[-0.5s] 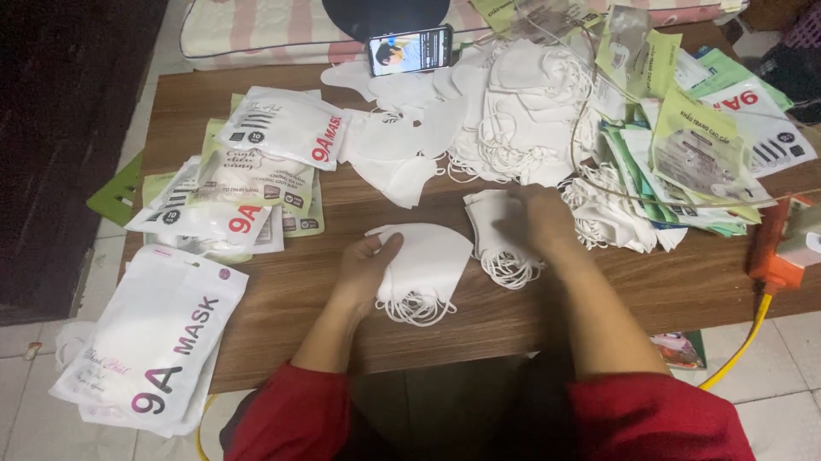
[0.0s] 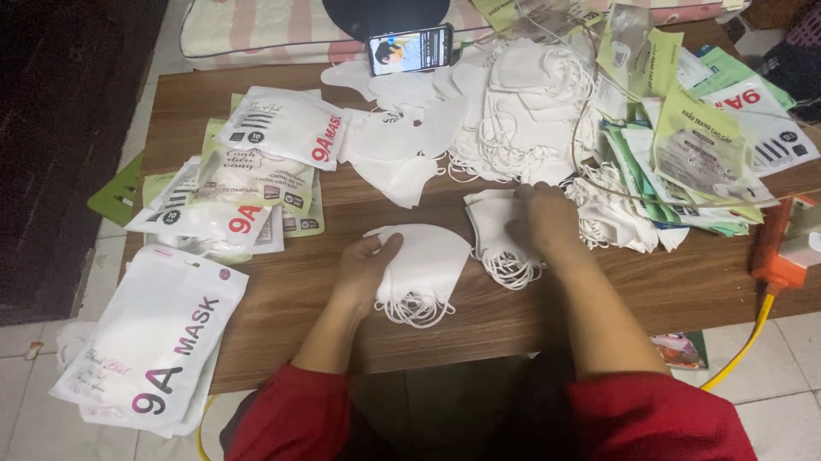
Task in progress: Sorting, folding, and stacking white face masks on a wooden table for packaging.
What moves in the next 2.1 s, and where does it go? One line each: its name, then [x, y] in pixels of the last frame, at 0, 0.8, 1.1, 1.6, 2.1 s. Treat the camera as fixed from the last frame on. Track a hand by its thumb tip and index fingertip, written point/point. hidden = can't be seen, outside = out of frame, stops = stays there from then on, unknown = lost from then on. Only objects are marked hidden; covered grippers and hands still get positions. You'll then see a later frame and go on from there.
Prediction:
folded white face mask: [500, 224] [444, 259] [437, 262] [435, 262] [428, 261]
left hand: [404, 234]/[400, 238] [412, 237]/[411, 243] [413, 241]/[417, 245] [411, 239]/[413, 242] [409, 235]/[408, 240]
right hand: [515, 231]/[517, 201] [447, 245]/[449, 236] [439, 250]/[442, 244] [440, 248]/[444, 238] [508, 235]/[513, 204]

